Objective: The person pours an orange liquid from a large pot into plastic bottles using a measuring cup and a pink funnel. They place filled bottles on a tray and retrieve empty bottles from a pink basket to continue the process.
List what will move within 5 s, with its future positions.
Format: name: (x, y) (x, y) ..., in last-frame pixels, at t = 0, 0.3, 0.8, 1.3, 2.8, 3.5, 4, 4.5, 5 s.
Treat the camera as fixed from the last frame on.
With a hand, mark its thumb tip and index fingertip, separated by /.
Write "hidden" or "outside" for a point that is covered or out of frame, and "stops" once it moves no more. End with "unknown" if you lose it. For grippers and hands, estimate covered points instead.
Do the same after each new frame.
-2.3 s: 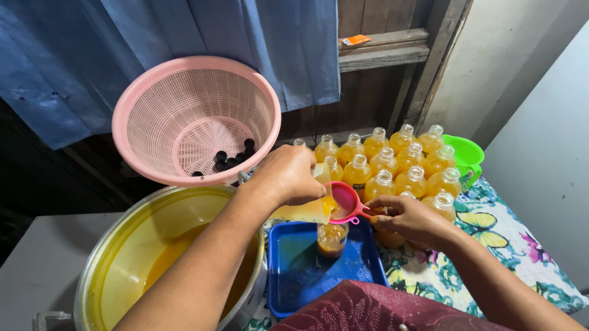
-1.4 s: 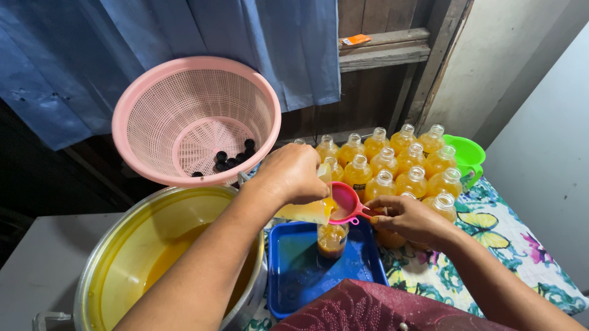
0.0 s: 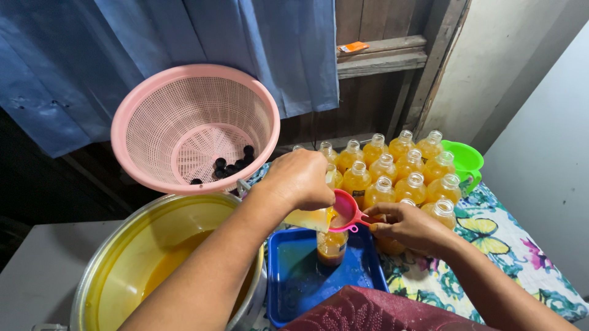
translucent plastic measuring cup: (310, 207) (311, 207) (309, 204) (309, 203) (171, 258) (168, 277) (218, 292) (216, 283) (223, 224)
left hand: (320, 194)/(315, 186) (323, 196)/(317, 186) (329, 200)/(318, 187) (334, 203)/(322, 187) (177, 245)/(163, 254) (189, 281)/(189, 279) (223, 297)/(224, 291) (207, 274)/(197, 285) (207, 209)/(199, 222)
right hand: (374, 231)/(362, 219) (373, 231)/(363, 220) (373, 232)/(362, 219) (373, 231)/(364, 219) (233, 282)/(234, 280) (232, 282)/(235, 277) (236, 279)/(235, 274) (239, 250)/(230, 245) (314, 169)/(308, 161)

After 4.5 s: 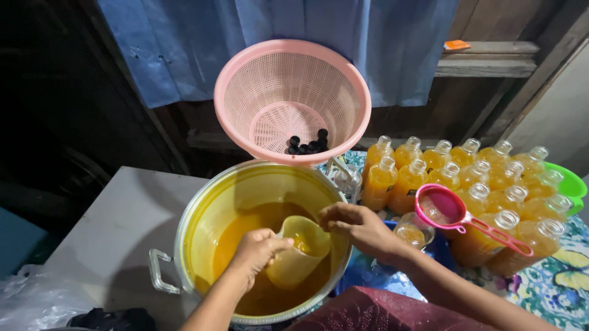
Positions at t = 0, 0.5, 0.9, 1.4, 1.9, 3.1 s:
translucent plastic measuring cup: (298, 251) (344, 193) (400, 194) (403, 195) (401, 195) (407, 198)
left hand: (290, 241)/(280, 249) (331, 175)/(320, 187) (400, 184)/(386, 181) (407, 185)/(390, 184) (411, 189)/(391, 181) (429, 198)/(399, 167)
right hand: (330, 224)/(319, 218) (448, 155)/(434, 147) (481, 201)/(478, 185) (479, 237)/(460, 217) (476, 234)/(461, 210) (472, 232)/(457, 212)

